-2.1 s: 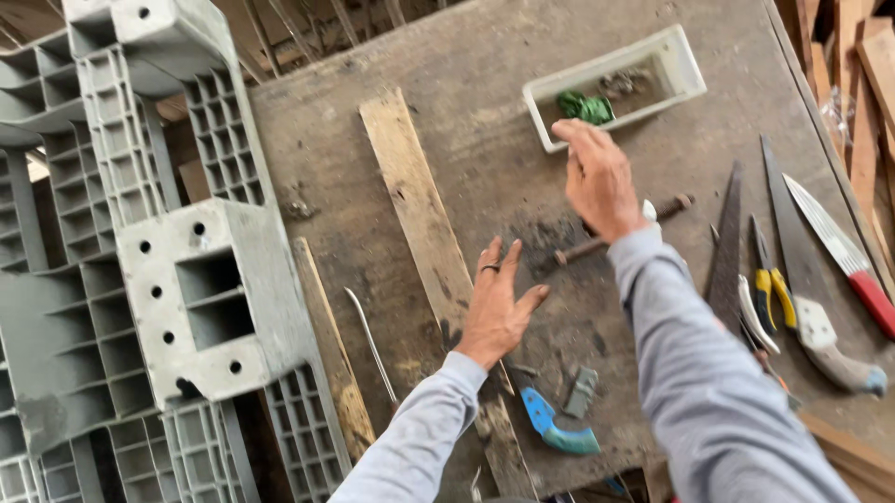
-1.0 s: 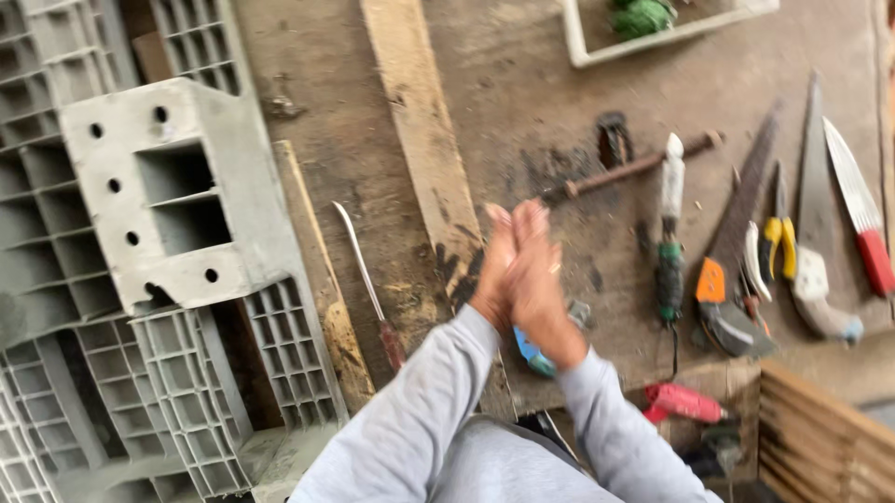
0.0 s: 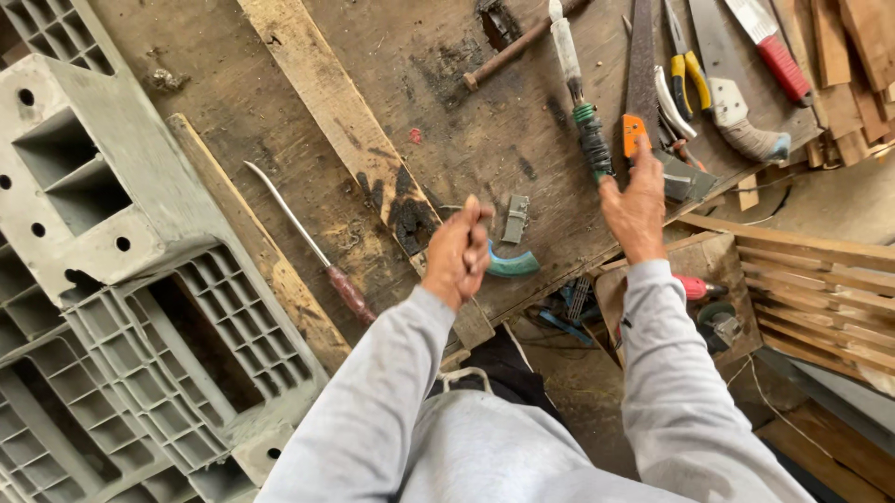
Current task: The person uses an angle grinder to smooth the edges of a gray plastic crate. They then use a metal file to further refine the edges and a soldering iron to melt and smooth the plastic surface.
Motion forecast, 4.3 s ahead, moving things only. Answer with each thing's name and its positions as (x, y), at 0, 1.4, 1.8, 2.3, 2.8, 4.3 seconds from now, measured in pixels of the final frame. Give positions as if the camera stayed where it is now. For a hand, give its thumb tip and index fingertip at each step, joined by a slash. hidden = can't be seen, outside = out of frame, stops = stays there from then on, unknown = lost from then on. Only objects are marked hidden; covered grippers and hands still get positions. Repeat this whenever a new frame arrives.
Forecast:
soldering iron with green and black handle: (576, 92) outside outside (320, 502) (331, 499) (284, 494)
left hand: (468, 200)/(487, 210) outside (138, 469)/(188, 417) (177, 472)/(185, 446) (179, 462)/(186, 433) (168, 443)/(190, 400)
right hand: (605, 173)/(647, 129) outside outside/(346, 500) outside/(380, 486) outside/(390, 489) (325, 500)/(337, 470)

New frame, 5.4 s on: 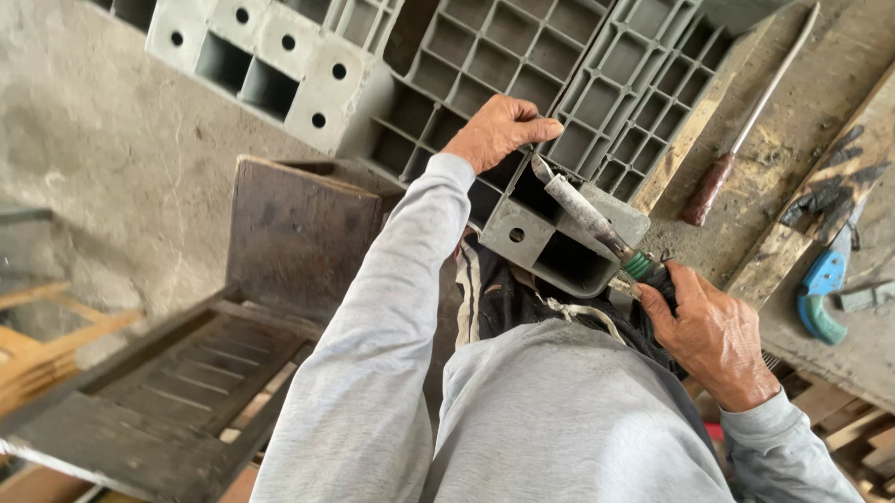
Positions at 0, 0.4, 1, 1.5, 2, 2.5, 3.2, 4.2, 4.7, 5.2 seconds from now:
soldering iron with green and black handle: (618, 247) (612, 257) (611, 256) (610, 262) (609, 262) (600, 266) (598, 263) (597, 265) (600, 265) (606, 264)
left hand: (561, 126)/(533, 142) (575, 124)/(541, 143) (575, 124)/(542, 144) (573, 125)/(545, 143) (573, 128)/(535, 144) (579, 129)/(540, 146) stops
right hand: (639, 286)/(665, 267) (620, 295)/(647, 289) (620, 297)/(648, 307) (619, 304)/(649, 313) (614, 303)/(646, 307) (604, 305)/(634, 313) (598, 301)/(625, 318) (596, 307)/(625, 318) (598, 307)/(628, 322) (607, 305)/(640, 316)

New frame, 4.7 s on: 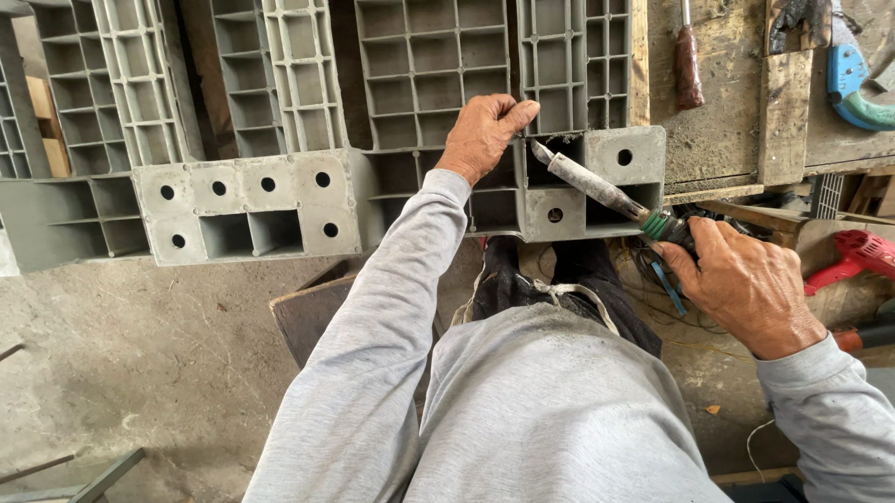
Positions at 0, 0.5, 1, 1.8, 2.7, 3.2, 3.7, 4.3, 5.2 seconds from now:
soldering iron with green and black handle: (636, 211) (643, 208) (648, 212) (636, 216) (637, 232) (645, 219) (652, 213) (652, 217) (634, 218)
left hand: (539, 104)/(516, 137) (541, 102)/(520, 134) (548, 103)/(527, 127) (546, 101)/(524, 135) (550, 105)/(525, 139) (549, 106)/(526, 141) (555, 112)/(538, 56) (549, 118)/(562, 91) (563, 110)/(553, 81)
right hand: (661, 250)/(696, 245) (669, 244)/(706, 235) (676, 242)/(709, 230) (662, 254)/(697, 247) (660, 270)/(695, 267) (671, 257)/(704, 252) (676, 252)/(714, 248) (680, 255)/(712, 242) (657, 257)/(692, 254)

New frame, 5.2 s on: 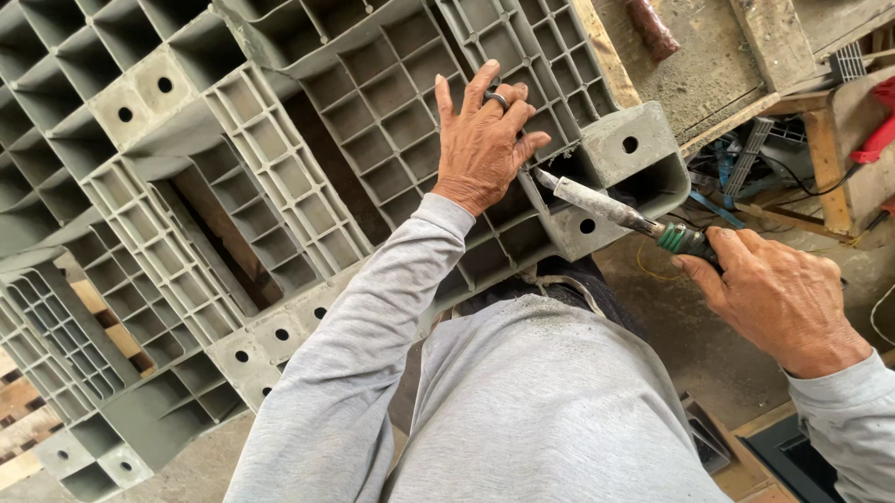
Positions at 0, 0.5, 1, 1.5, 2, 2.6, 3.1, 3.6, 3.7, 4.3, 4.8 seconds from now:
soldering iron with green and black handle: (650, 228) (652, 227) (649, 216) (656, 205) (656, 210) (657, 209) (658, 209) (694, 269) (702, 270) (663, 254) (592, 280)
left hand: (546, 142)/(528, 115) (545, 138)/(532, 93) (540, 137)/(542, 80) (545, 140)/(542, 87) (553, 146)/(539, 109) (546, 153)/(566, 87) (549, 150)/(563, 94) (547, 144)/(570, 106) (549, 141)/(566, 118) (570, 125)/(562, 117) (593, 79)/(575, 71)
right hand: (685, 266)/(722, 253) (690, 268)/(723, 253) (691, 255)/(725, 239) (700, 240)/(738, 228) (702, 242)/(737, 228) (702, 241)/(737, 226) (702, 241)/(736, 228) (721, 315)/(744, 308) (718, 320)/(724, 321) (675, 306)/(650, 300) (604, 331)/(588, 341)

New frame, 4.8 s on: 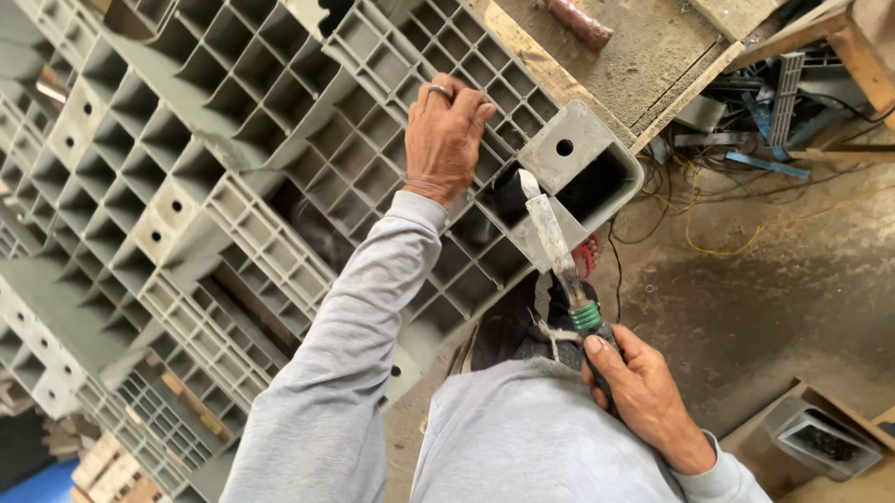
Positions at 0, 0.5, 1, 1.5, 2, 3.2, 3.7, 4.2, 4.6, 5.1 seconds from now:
left hand: (497, 106)/(482, 103) (543, 94)/(523, 95) (547, 102)/(527, 104) (566, 99)/(549, 106) (606, 13)/outside (565, 112)/(534, 130) stops
right hand: (594, 341)/(585, 354) (567, 345)/(558, 358) (560, 342)/(557, 354) (567, 343)/(559, 357) (565, 348)/(559, 365) (582, 348)/(577, 364) (578, 344)/(575, 360) (574, 337)/(568, 359) (570, 332)/(561, 354) (568, 331)/(558, 352)

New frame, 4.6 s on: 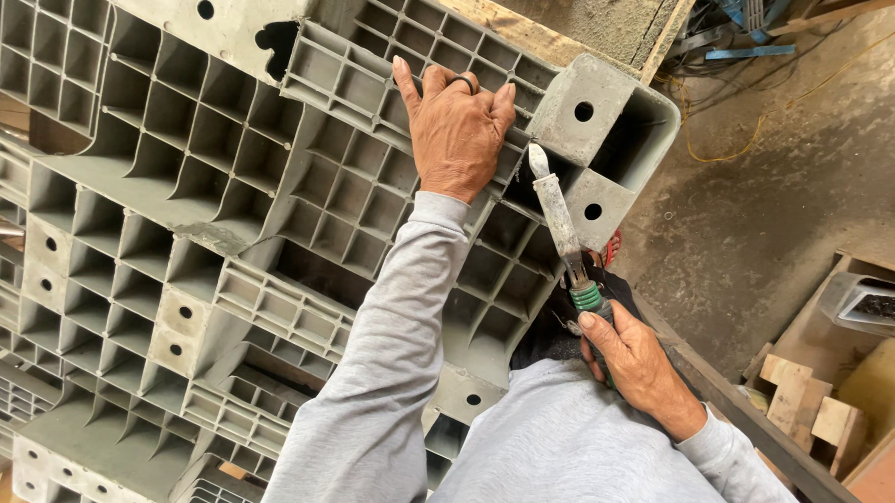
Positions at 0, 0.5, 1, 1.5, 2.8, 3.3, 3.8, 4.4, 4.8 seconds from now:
soldering iron with green and black handle: (576, 268) (575, 269) (576, 269) (577, 271) (571, 270) (559, 267) (550, 256) stops
left hand: (517, 86)/(493, 118) (517, 87)/(492, 115) (517, 87)/(492, 115) (518, 90)/(493, 120) (512, 82)/(488, 108) (469, 74)/(460, 66) (467, 81)/(457, 95) (462, 79)/(456, 92) (458, 80)/(452, 93)
right hand: (588, 314)/(585, 336) (586, 314)/(581, 335) (586, 313)/(579, 332) (587, 315)/(580, 334) (591, 312)/(575, 338) (581, 306)/(566, 335) (574, 289)/(564, 321) (576, 286)/(565, 322) (577, 282)/(567, 319)

